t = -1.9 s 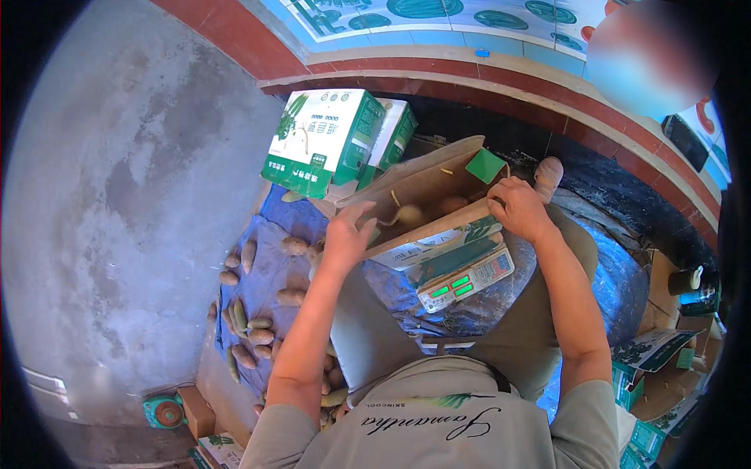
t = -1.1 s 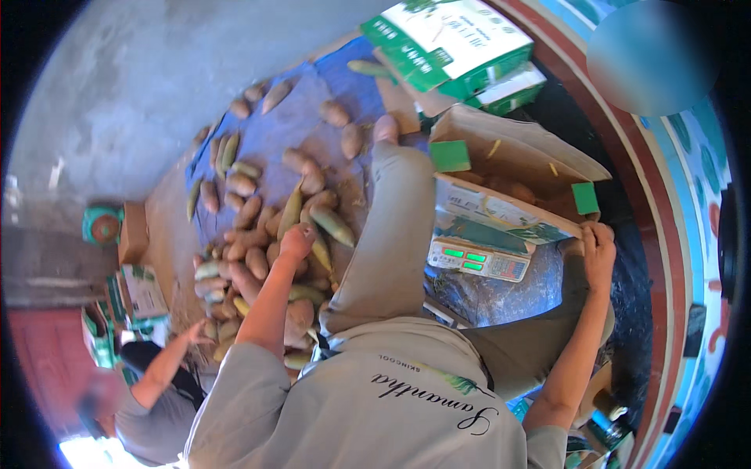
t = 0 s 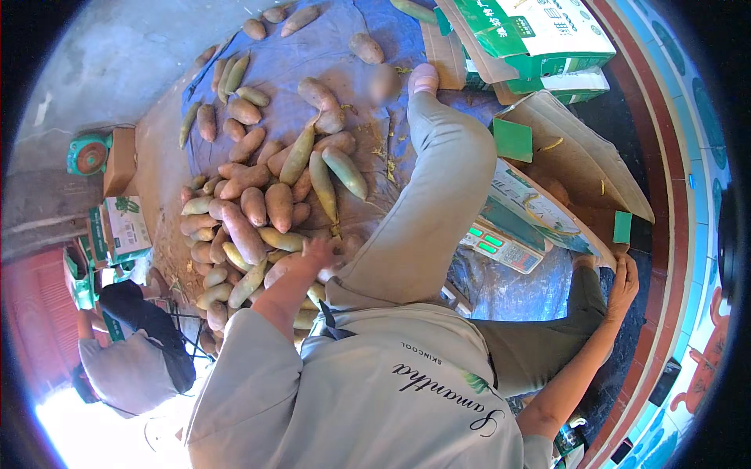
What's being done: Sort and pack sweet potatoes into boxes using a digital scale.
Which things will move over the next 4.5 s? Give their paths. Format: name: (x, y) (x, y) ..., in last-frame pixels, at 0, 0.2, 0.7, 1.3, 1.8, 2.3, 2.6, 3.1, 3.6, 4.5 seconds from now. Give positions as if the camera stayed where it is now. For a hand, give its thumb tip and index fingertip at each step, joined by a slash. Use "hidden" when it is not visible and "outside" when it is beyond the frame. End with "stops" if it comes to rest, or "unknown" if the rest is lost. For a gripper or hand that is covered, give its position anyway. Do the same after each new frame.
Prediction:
large brown sweet potato: (351, 246) (351, 246) (353, 246) (366, 247) (356, 234) (330, 103) (474, 92) (529, 160) (543, 165) (543, 165)
left hand: (342, 261)/(337, 241) (341, 262)/(343, 246) (353, 265)/(353, 235) (366, 254)/(370, 244) (357, 251)/(357, 237) (323, 125)/(296, 102) (475, 114)/(458, 66) (548, 177)/(571, 155) (373, 141)/(374, 128) (308, 250)/(310, 235)
right hand: (626, 258)/(621, 255) (625, 261)/(621, 257) (627, 260)/(622, 256) (628, 263)/(623, 260) (622, 262)/(619, 259) (600, 265)/(604, 257) (598, 261)/(601, 254) (597, 261)/(599, 254) (607, 260)/(605, 253) (614, 259)/(612, 250)

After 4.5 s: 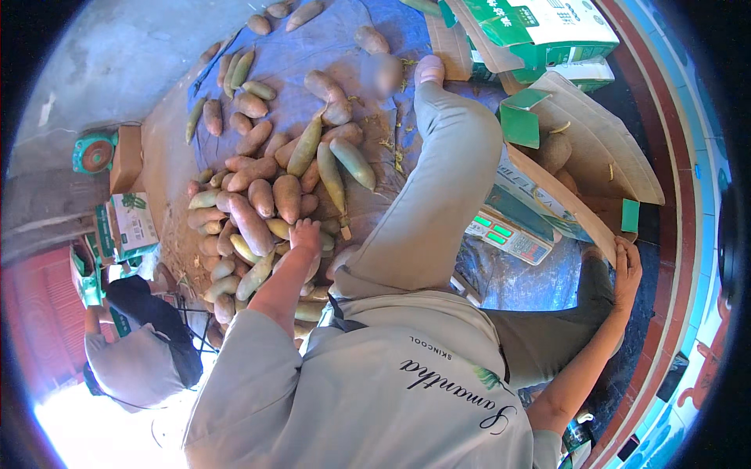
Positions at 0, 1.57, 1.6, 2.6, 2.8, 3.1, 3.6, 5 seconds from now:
pale green radish: (352, 163) (314, 160) (320, 159) (584, 139) (596, 159) (576, 149) (539, 132) (566, 163)
open cardboard produce box: (569, 178) (559, 168) (566, 173) (580, 178) (582, 178) (589, 181) (588, 186) (564, 171)
left hand: (317, 243)/(319, 227) (338, 180)/(329, 161) (332, 182)/(324, 164) (542, 119)/(555, 83) (579, 150)/(596, 123) (565, 143)/(578, 123) (532, 125)/(532, 91) (314, 185)/(307, 181)
right hand: (623, 247)/(621, 239) (614, 246)/(613, 243) (611, 241)/(611, 238) (604, 238)/(603, 237) (602, 233)/(602, 232) (602, 232)/(601, 232) (602, 234)/(600, 236) (618, 240)/(616, 238)

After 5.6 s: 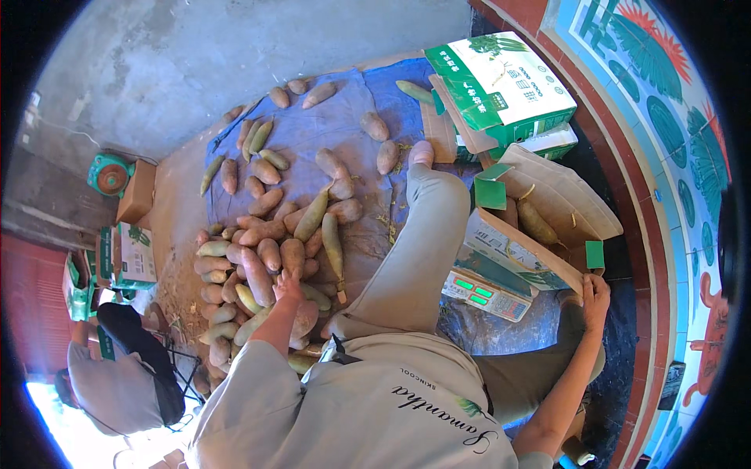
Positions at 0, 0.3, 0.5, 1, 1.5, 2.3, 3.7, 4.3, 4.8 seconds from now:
tapered brown sweet potato: (332, 325) (332, 325) (332, 325) (332, 325) (332, 325) hidden hidden (345, 294) (354, 173)
left hand: (299, 293)/(298, 271) (300, 282)/(296, 262) (297, 276)/(295, 257) (299, 274)/(291, 254) (295, 274)/(293, 256) (355, 306)/(357, 288) (382, 310)/(382, 306) (362, 287)/(345, 272) (352, 188)/(333, 178)
right hand: (590, 278)/(588, 278) (591, 278)/(590, 277) (592, 280)/(590, 278) (593, 279)/(590, 278) (591, 275)/(590, 274) (592, 279)/(590, 277) (596, 281)/(593, 280) (589, 280)/(588, 280) (566, 289)/(574, 275)

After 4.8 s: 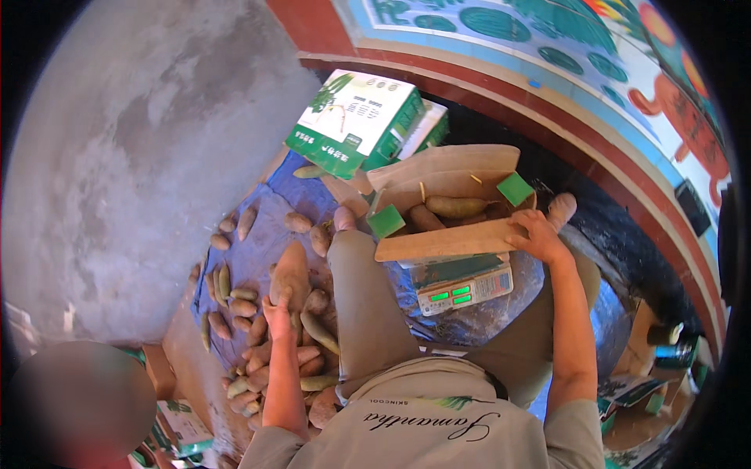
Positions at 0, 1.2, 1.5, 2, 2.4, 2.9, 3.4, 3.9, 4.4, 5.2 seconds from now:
tapered brown sweet potato: (290, 277) (455, 209) stops
thick green radish: (317, 382) (317, 382) (317, 382) (324, 378) (325, 379) (331, 383) (343, 378) (343, 355) (345, 352) (296, 231)
left hand: (291, 290)/(278, 289) (317, 241)/(314, 230) (308, 316)/(303, 316) (332, 390)/(322, 374) (321, 393)/(317, 375) (329, 400)/(319, 386) (344, 387)/(335, 388) (344, 363)/(330, 364) (349, 364)/(331, 360) (292, 260)/(276, 251)
right hand: (514, 241)/(515, 223) (509, 238)/(510, 224) (513, 236)/(517, 225) (520, 214)/(527, 212) (523, 216)/(530, 215) (526, 212)/(531, 207) (536, 208)/(538, 204) (545, 210)/(543, 206) (548, 207)/(547, 204) (520, 236)/(518, 226)

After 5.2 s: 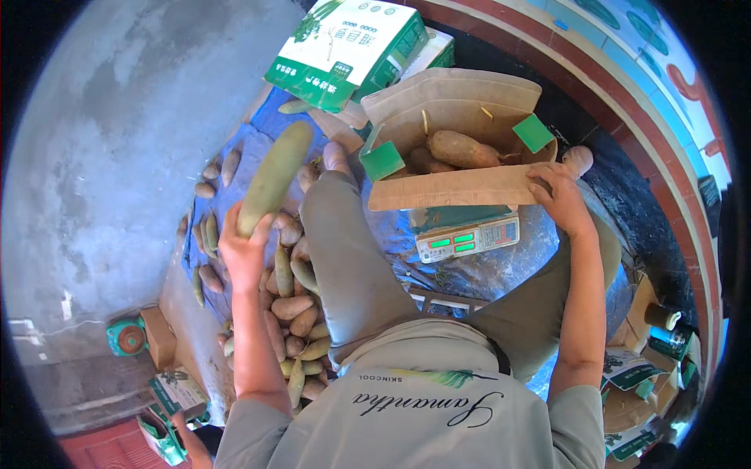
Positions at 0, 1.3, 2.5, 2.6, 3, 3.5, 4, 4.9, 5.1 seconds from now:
thick green radish: (273, 178) (419, 165) stops
plump pinkish sweet potato: hidden hidden hidden hidden hidden (341, 358) (328, 354) (325, 307) (325, 307)
left hand: (271, 214)/(253, 203) (329, 172)/(319, 155) (312, 288)/(304, 279) (327, 310)/(322, 300) (352, 360)/(350, 333) (363, 357)/(354, 339) (355, 342)/(342, 324) (333, 294)/(321, 276) (322, 279)/(308, 257)
right hand: (538, 188)/(537, 177) (542, 167)/(546, 163) (565, 158)/(565, 156) (566, 160)/(566, 157) (575, 164)/(575, 158) (573, 158)/(572, 153) (577, 153)/(573, 150) (589, 157)/(582, 154) (591, 157)/(582, 154)

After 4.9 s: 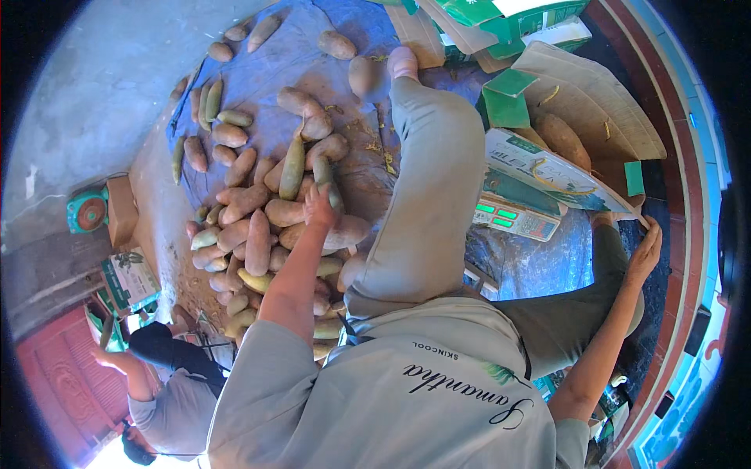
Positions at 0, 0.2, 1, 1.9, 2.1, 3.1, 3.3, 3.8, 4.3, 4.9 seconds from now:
long curved green radish: (327, 183) (329, 187) (323, 199) (598, 125) (617, 165) (610, 188) stops
open cardboard produce box: (561, 141) (564, 142) (561, 141) (579, 148) (584, 150) (589, 157) (586, 156) (582, 155) (582, 154) (589, 153)
left hand: (339, 210)/(331, 185) (332, 189)/(325, 159) (321, 202)/(314, 182) (479, 68)/(467, 35) (547, 108)/(540, 78) (495, 84)/(500, 72) (476, 70)/(479, 62) (482, 81)/(483, 75) (487, 86)/(487, 79) (537, 91)/(538, 84)
right hand: (657, 228)/(650, 218) (660, 231)/(651, 219) (649, 220)/(646, 212) (626, 226)/(629, 217) (627, 227)/(628, 218) (644, 221)/(641, 216) (648, 222)/(646, 216) (650, 222)/(649, 215) (651, 221)/(651, 215) (633, 228)/(636, 229)

